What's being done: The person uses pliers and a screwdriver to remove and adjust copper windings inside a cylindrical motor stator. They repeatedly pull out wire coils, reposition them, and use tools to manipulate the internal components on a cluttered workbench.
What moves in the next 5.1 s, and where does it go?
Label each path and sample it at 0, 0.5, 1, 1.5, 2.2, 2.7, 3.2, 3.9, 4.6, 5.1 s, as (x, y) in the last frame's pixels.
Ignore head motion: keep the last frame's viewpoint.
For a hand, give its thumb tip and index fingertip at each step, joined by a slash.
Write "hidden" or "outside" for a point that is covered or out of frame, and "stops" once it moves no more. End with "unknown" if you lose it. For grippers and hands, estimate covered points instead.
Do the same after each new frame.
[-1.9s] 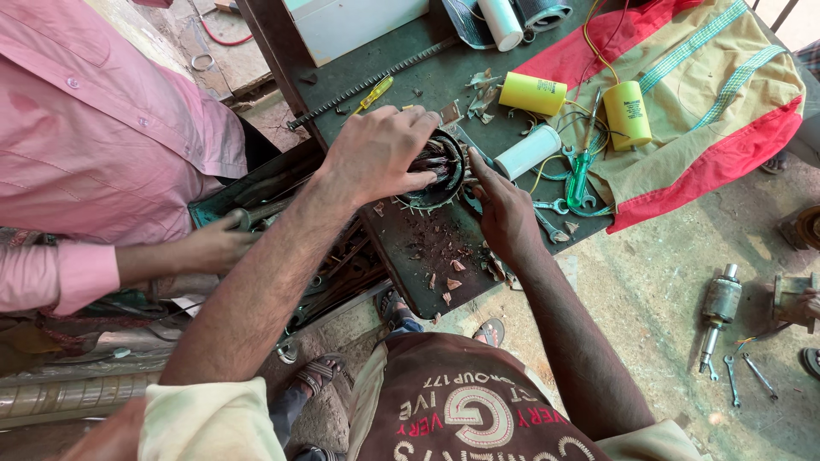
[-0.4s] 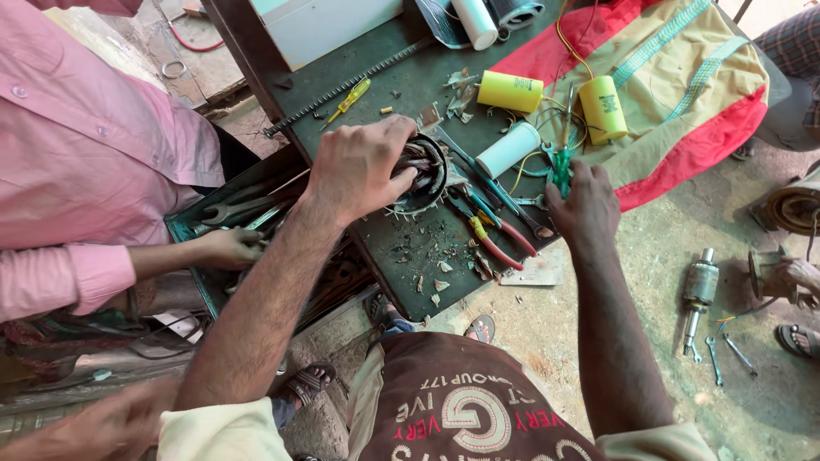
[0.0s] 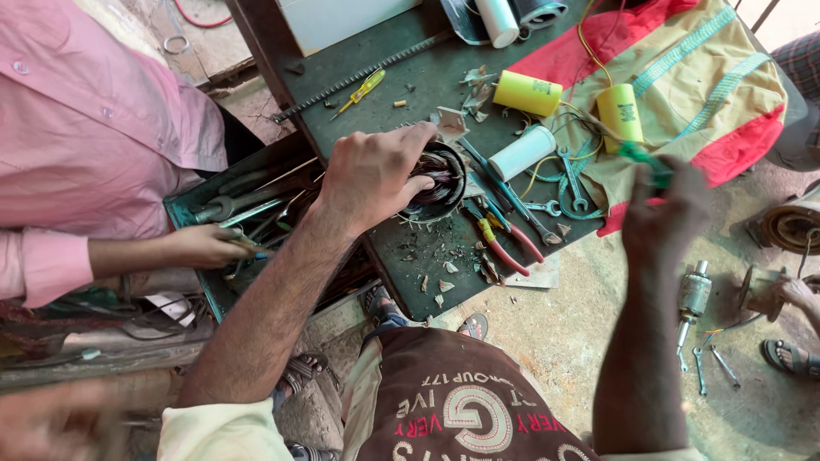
finned cylindrical motor stator: (429, 177) (427, 171) (448, 170) (488, 129) (441, 144) (433, 141) (449, 125) (470, 123) (441, 141) (440, 143)
green-handled screwdriver: (634, 154) (670, 202) (561, 267) (257, 317) (717, 1) outside outside (313, 87) (568, 151) (478, 160)
left hand: (434, 189)/(425, 131) (436, 174)/(422, 127) (470, 180)/(459, 124) (492, 125)/(474, 90) (454, 118)/(438, 95) (437, 118)/(425, 93) (461, 105)/(443, 74) (479, 108)/(460, 87) (427, 120)/(441, 101) (426, 119)/(438, 102)
right hand: (641, 166)/(658, 161) (701, 206)/(760, 195) (494, 232)/(549, 216) (305, 279)/(287, 257) (664, 12)/outside outside outside (324, 93)/(315, 50) (566, 151)/(630, 125) (484, 163)/(510, 134)

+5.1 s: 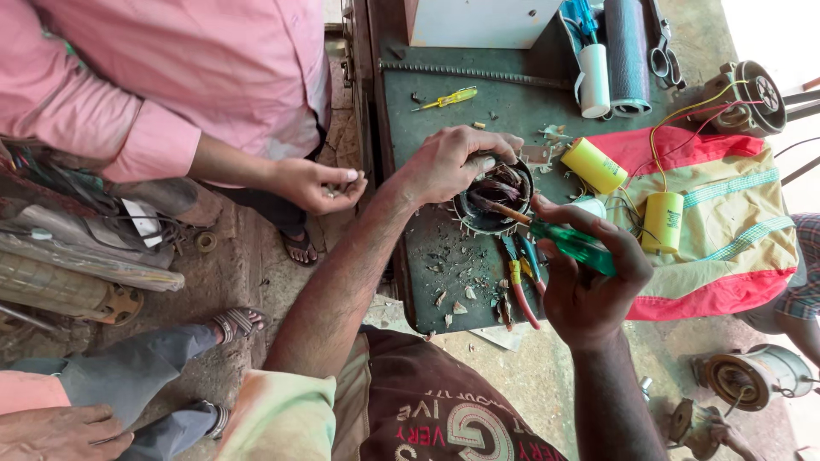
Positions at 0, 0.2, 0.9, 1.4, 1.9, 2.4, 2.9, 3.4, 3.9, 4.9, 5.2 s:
finned cylindrical motor stator: (493, 193) (492, 193) (495, 189) (491, 194) (500, 190) (497, 192) (505, 191) (503, 192) (496, 205) (496, 204) (510, 194)
green-handled screwdriver: (557, 236) (539, 224) (510, 226) (549, 224) (585, 245) (662, 260) (623, 254) (634, 251) stops
left hand: (493, 167)/(512, 158) (493, 166)/(510, 157) (496, 167)/(511, 157) (497, 167)/(508, 164) (498, 197)/(515, 164) (514, 159)/(518, 151) (510, 172)/(513, 163) (505, 174)/(498, 171) (500, 210)/(490, 192) (500, 248)/(485, 238) (508, 206)/(504, 194)
right hand: (547, 238)/(598, 228) (537, 226)/(564, 210) (517, 251)/(520, 232) (567, 231)/(556, 235) (591, 255)/(622, 264) (651, 264)/(698, 278) (612, 260)/(616, 252) (532, 232)/(545, 220) (530, 222)/(542, 207) (535, 237)/(553, 223) (490, 255)/(518, 224)

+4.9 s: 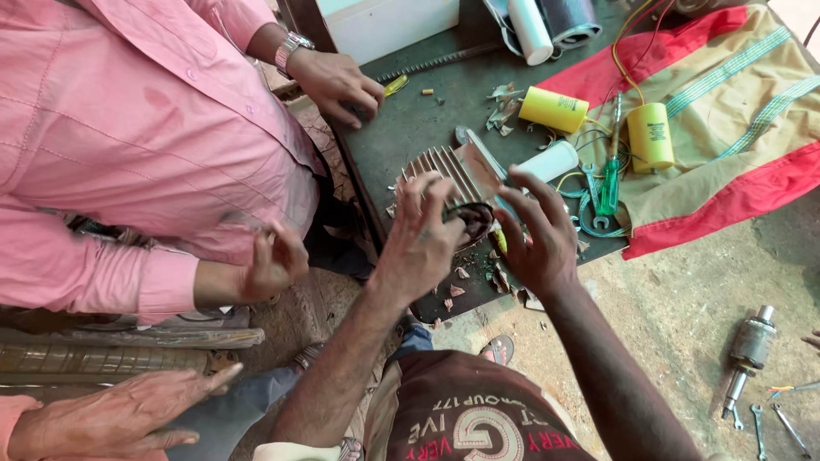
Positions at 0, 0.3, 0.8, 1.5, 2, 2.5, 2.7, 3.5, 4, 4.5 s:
finned cylindrical motor stator: (451, 195) (460, 179) (462, 174) (474, 174) outside (783, 8) (807, 52) outside outside outside
left hand: (472, 234)/(454, 231) (462, 192)/(454, 182) (464, 189)/(457, 176) (476, 190)/(469, 186) (622, 40)/(607, 9) (744, 62)/(743, 37) (793, 99)/(812, 62) outside outside outside
right hand: (495, 212)/(502, 193) (466, 244)/(475, 206) (466, 235)/(459, 202) (481, 235)/(472, 211) (588, 72)/(608, 43) (715, 79)/(772, 57) (785, 95)/outside outside outside unknown

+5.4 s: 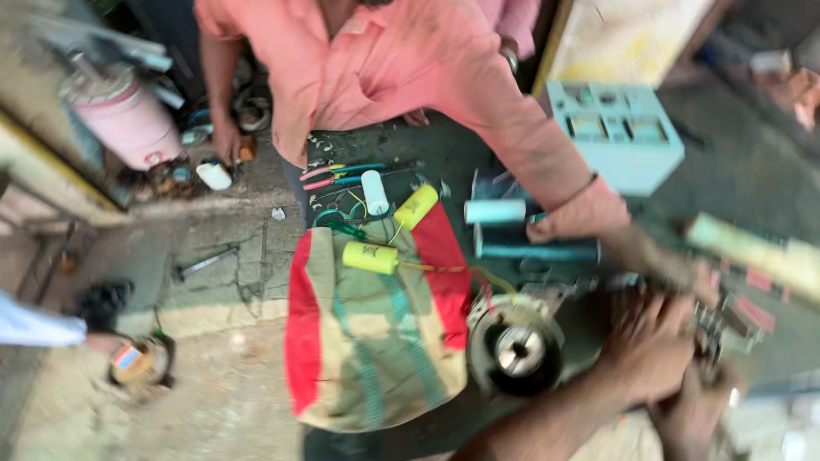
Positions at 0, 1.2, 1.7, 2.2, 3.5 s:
finned cylindrical motor stator: (692, 327) (658, 345) (661, 336) (640, 328) (624, 320)
left hand: (677, 358)/(676, 342) (656, 394)/(651, 369) (659, 387)/(657, 375) (689, 337)/(664, 272) (650, 310)/(633, 278)
right hand: (649, 383)/(679, 356) (582, 341)/(594, 326) (606, 348)/(608, 336) (642, 359)/(629, 344) (644, 404)/(630, 403)

